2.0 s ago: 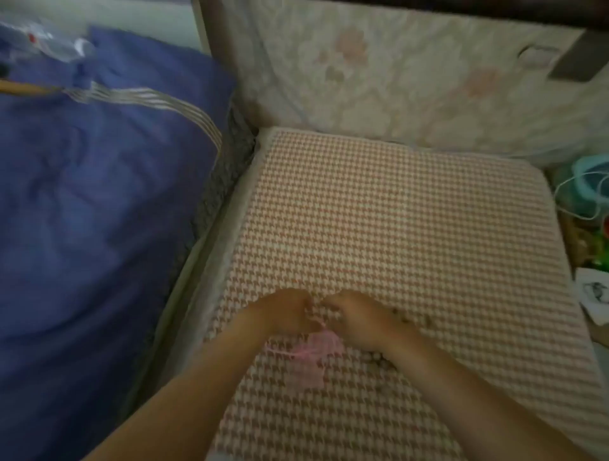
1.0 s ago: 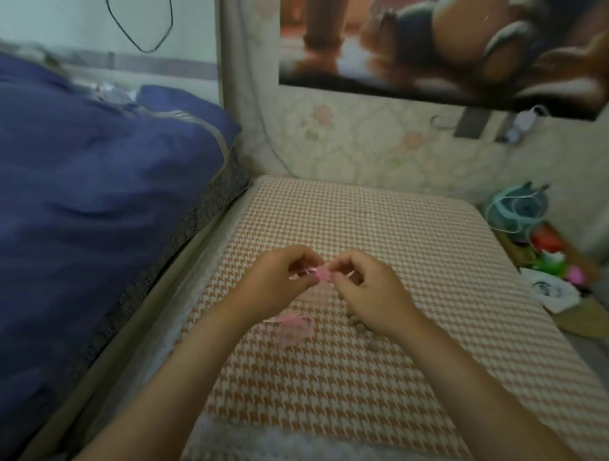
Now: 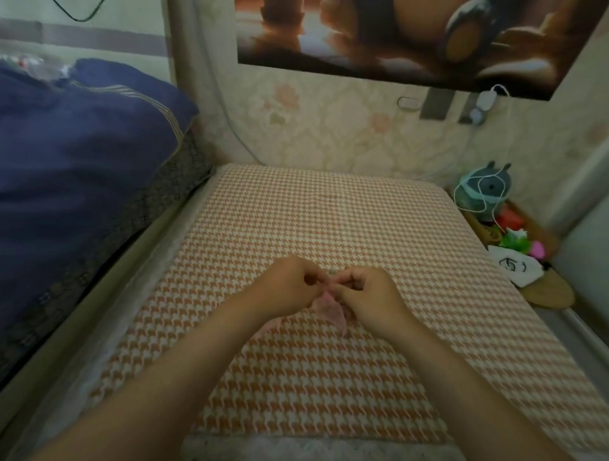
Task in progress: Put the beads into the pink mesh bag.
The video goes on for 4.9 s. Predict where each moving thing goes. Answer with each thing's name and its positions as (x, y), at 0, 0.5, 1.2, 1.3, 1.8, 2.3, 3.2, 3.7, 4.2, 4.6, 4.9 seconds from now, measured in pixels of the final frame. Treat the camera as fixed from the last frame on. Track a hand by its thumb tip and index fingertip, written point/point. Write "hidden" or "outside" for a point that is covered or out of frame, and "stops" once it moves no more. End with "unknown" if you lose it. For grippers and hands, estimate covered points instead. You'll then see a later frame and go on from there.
pink mesh drawstring bag: (329, 310) (326, 326) (324, 315) (326, 315) (305, 311) (304, 306) (309, 306) (304, 304) (311, 306) (312, 305) (308, 310)
small wooden bead: hidden hidden hidden hidden hidden hidden hidden hidden hidden (329, 269) (306, 280)
left hand: (325, 283)/(331, 285) (311, 298)/(323, 296) (309, 287)/(327, 294) (311, 290)/(328, 297) (306, 277)/(281, 291) (297, 275)/(286, 293) (307, 290)/(314, 279) (301, 283)/(308, 281) (308, 284)/(314, 283) (307, 286)/(318, 277) (303, 287)/(317, 279)
right hand: (332, 285)/(330, 288) (339, 305)/(332, 309) (328, 310)/(335, 306) (328, 308)/(334, 303) (314, 311)/(312, 303) (358, 304)/(346, 299) (321, 272)/(325, 271) (322, 270)/(316, 265) (341, 296)/(340, 291) (329, 269)/(329, 260) (305, 280)/(306, 275)

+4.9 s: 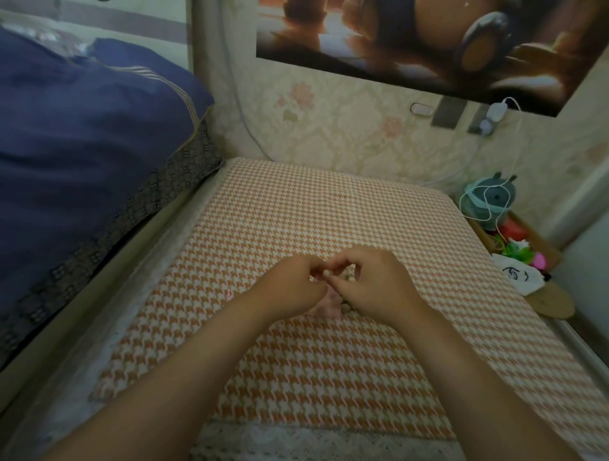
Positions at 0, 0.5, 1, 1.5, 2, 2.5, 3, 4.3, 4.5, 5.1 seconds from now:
pink mesh drawstring bag: (326, 302) (324, 300) (325, 297) (325, 297) (323, 299) (349, 300) (372, 306) stops
left hand: (322, 279)/(336, 272) (325, 275)/(329, 274) (323, 280)/(330, 274) (324, 282)/(335, 270) (323, 277)/(332, 274) (333, 268)/(343, 265) (347, 298)/(341, 298) (350, 263)/(354, 260) (340, 290)/(348, 289) (380, 269)/(381, 267)
right hand: (325, 272)/(326, 267) (342, 291)/(333, 293) (346, 306)/(345, 300) (348, 264)/(350, 262) (324, 273)/(320, 271) (365, 287)/(358, 292) (390, 295)/(381, 299) (382, 291)/(374, 293) stops

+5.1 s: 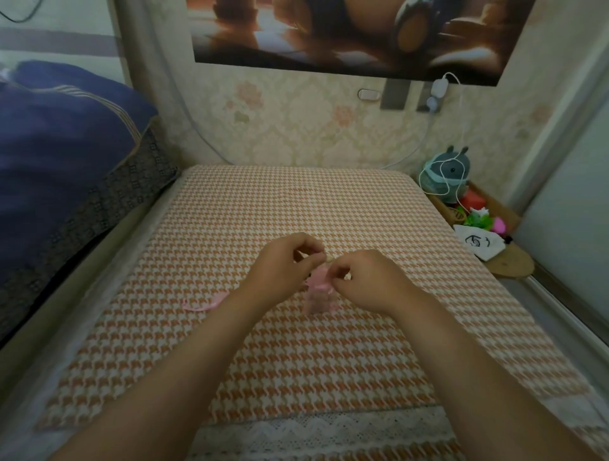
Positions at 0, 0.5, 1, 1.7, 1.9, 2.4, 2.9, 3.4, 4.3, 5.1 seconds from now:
pink mesh drawstring bag: (320, 292) (319, 295) (321, 292) (319, 293) (324, 292) (330, 295) (294, 284) (284, 294) stops
left hand: (324, 255)/(324, 253) (317, 268)/(321, 277) (311, 254)/(319, 250) (306, 268)/(307, 262) (330, 256)/(330, 253) (335, 276)/(332, 277) (286, 263)/(296, 267) (280, 277)/(287, 269) (279, 269)/(281, 278) (286, 271)/(293, 264)
right hand: (332, 276)/(325, 278) (325, 271)/(336, 287) (331, 278)/(324, 273) (328, 278)/(321, 275) (332, 277)/(327, 275) (336, 278)/(326, 276) (341, 280)/(330, 282) (316, 268)/(314, 265) (314, 267)/(310, 265) (289, 262)/(288, 257)

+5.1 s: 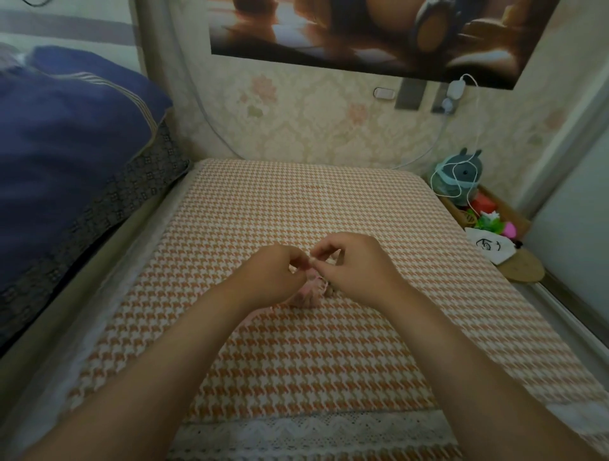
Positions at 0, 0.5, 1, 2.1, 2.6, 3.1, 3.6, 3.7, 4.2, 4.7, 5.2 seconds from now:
pink mesh drawstring bag: (307, 290) (303, 289) (305, 288) (308, 289) (351, 293) (355, 292) (362, 291) (359, 291) (353, 290) (350, 290) (355, 290)
left hand: (308, 268)/(314, 261) (302, 266)/(309, 265) (302, 268)/(308, 262) (311, 266)/(321, 260) (311, 275)/(322, 268) (342, 258)/(341, 257) (370, 268)/(361, 263) (370, 269)/(365, 260) (326, 274)/(332, 269) (319, 269)/(322, 263) (369, 255)/(368, 247)
right hand: (312, 259)/(311, 254) (313, 260)/(310, 265) (326, 284)/(324, 284) (318, 262)/(322, 278) (367, 275)/(358, 278) (373, 270)/(358, 272) (377, 271)/(359, 268) (374, 270)/(359, 266) (365, 268)/(352, 265) (359, 269)/(347, 266) (373, 269)/(360, 265)

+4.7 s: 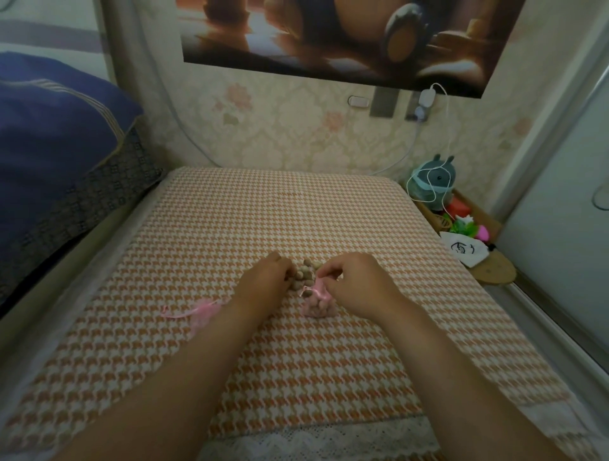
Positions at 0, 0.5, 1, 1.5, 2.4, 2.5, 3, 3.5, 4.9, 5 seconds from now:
pink mesh drawstring bag: (318, 298) (324, 298) (328, 298) (287, 281) (272, 293) (272, 291) (277, 288) stops
left hand: (290, 277)/(293, 271) (336, 262)/(334, 254) (329, 270)/(331, 276) (280, 261)/(289, 265) (272, 269)/(280, 267) (271, 270)/(279, 266) (279, 268)/(280, 262) stops
right hand: (326, 276)/(315, 273) (341, 276)/(329, 272) (341, 277)/(328, 273) (319, 271)/(313, 271) (272, 268)/(270, 264) (273, 265)/(270, 261) (304, 288)/(303, 288) (282, 256)/(285, 253) (299, 263)/(297, 265) (291, 254)/(288, 251)

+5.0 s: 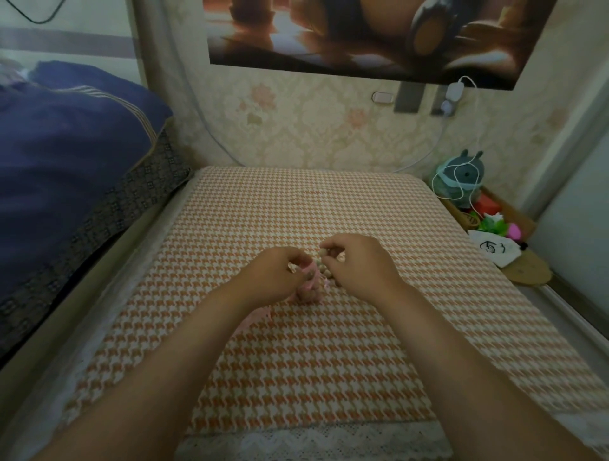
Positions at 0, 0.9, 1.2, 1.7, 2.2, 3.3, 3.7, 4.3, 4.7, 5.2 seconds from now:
left hand: (309, 267)/(312, 257) (316, 297)/(315, 271) (319, 297)/(316, 268) (316, 292)/(316, 252) (313, 269)/(314, 268) (300, 263)/(312, 258) (319, 294)/(313, 257) (295, 280)/(295, 280) (285, 276)/(278, 287) (270, 271)/(257, 289)
right hand: (323, 252)/(319, 249) (317, 275)/(305, 274) (310, 277)/(299, 270) (318, 267)/(307, 262) (343, 278)/(332, 273) (314, 261)/(305, 255) (311, 274)/(305, 273) (310, 278)/(314, 277) (330, 275)/(336, 290) (331, 269)/(326, 278)

